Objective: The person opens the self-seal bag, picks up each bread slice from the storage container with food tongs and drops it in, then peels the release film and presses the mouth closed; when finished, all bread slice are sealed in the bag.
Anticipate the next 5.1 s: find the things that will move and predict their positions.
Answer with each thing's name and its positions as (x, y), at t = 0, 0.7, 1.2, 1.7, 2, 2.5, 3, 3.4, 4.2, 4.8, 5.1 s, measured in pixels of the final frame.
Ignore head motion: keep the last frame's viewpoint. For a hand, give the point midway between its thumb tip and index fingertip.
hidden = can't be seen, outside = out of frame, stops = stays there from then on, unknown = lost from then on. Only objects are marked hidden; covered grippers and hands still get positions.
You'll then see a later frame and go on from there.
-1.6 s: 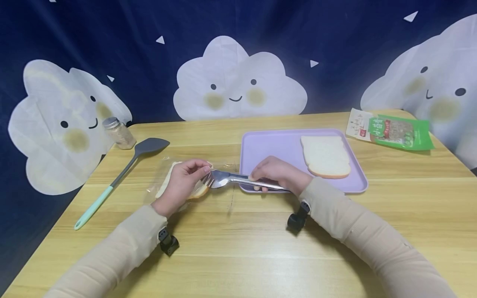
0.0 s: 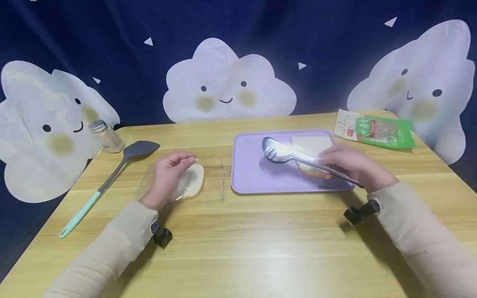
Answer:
metal food tongs: (311, 162) (371, 155) (375, 155) (369, 154) (360, 156) (357, 164) (349, 167) (343, 167) (335, 162) (323, 164) (316, 169)
white bread slice: (314, 156) (314, 156) (314, 156) (314, 156) (313, 156) (305, 160) (295, 165) (288, 167) (281, 164) (275, 165) (273, 164)
right hand: (315, 162) (376, 156) (379, 159) (370, 159) (366, 157) (359, 166) (351, 169) (347, 169) (339, 164) (326, 166) (321, 170)

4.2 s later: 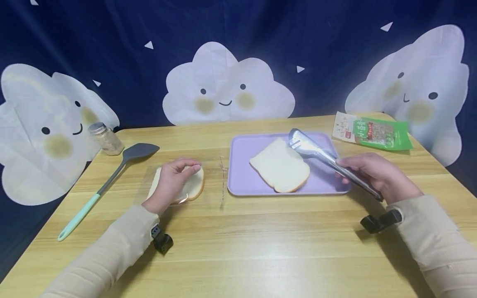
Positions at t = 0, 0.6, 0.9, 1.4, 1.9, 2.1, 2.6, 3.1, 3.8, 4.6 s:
metal food tongs: (333, 163) (322, 165) (315, 170) (304, 178) (316, 156) (318, 154) (317, 156) (322, 156) (313, 160) (275, 186)
white bread slice: (280, 166) (274, 166) (272, 165) (271, 165) (285, 145) (289, 144) (286, 147) (285, 148) (274, 150) (233, 181)
right hand: (337, 166) (324, 167) (320, 172) (311, 179) (325, 162) (329, 159) (326, 160) (328, 158) (321, 164) (280, 190)

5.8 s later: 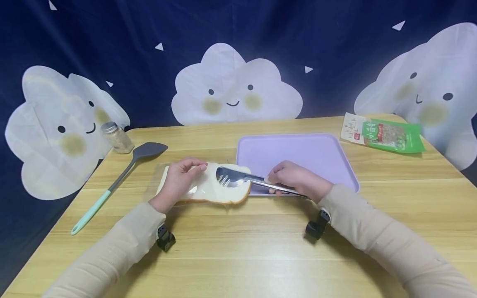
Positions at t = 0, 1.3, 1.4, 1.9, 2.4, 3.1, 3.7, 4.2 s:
metal food tongs: (261, 182) (247, 177) (244, 177) (236, 178) (232, 177) (226, 178) (245, 178) (259, 182)
white bread slice: (221, 183) (206, 182) (205, 184) (197, 184) (193, 184) (188, 185) (202, 186) (199, 185)
clear self-seal bag: (190, 183) (191, 183) (190, 184) (191, 185) (190, 184) (189, 185) (202, 187) (200, 186)
right hand: (265, 183) (246, 178) (245, 178) (236, 179) (232, 178) (226, 178) (247, 180) (263, 181)

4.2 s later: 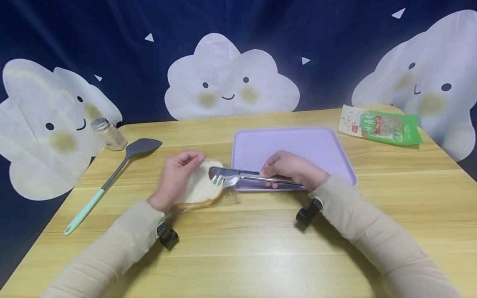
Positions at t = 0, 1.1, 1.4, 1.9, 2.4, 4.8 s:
metal food tongs: (256, 178) (234, 175) (250, 172) (285, 164) (325, 160) (390, 175)
white bread slice: (195, 183) (176, 180) (179, 179) (177, 180) stops
clear self-seal bag: (196, 184) (183, 184) stops
thin release film strip: (233, 188) (220, 188) stops
left hand: (203, 157) (193, 155) (192, 155) (199, 159) (200, 161) (201, 163)
right hand: (260, 177) (238, 177) (255, 173) (288, 164) (330, 160) (389, 177)

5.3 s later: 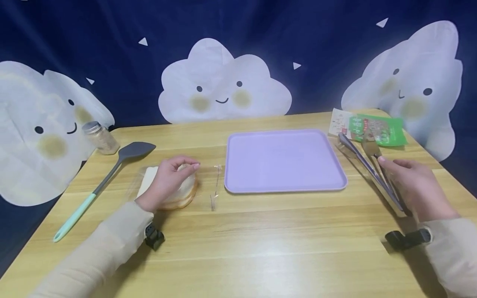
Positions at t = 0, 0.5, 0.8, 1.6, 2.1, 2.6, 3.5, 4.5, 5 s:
left hand: (196, 165) (194, 154) (201, 147) (212, 164) (208, 163) (209, 167) (211, 169) (206, 164) (208, 165)

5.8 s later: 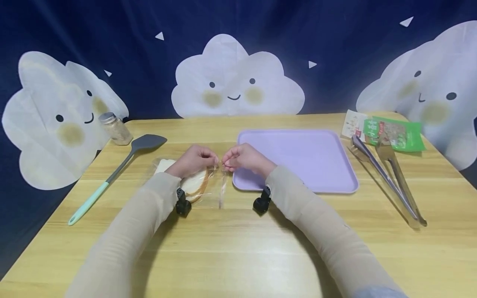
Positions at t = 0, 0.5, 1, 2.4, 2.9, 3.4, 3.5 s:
white bread slice: (183, 178) (183, 178) (183, 178) (188, 176) (188, 176) (190, 169) (189, 167)
white bread slice: (186, 188) (186, 188) (186, 188) (190, 185) (190, 185) (192, 180) (191, 178)
clear self-seal bag: (188, 182) (189, 182) (188, 182) (192, 178) (192, 178) (193, 172) (193, 170)
thin release film strip: (224, 186) (226, 176) (226, 180) (246, 188) (251, 188) (252, 184) (256, 185)
left hand: (216, 162) (215, 160) (214, 160) (214, 151) (214, 150) (210, 143) (208, 140)
right hand: (224, 164) (236, 167) (242, 179) (274, 193) (283, 192) (285, 194) (286, 196)

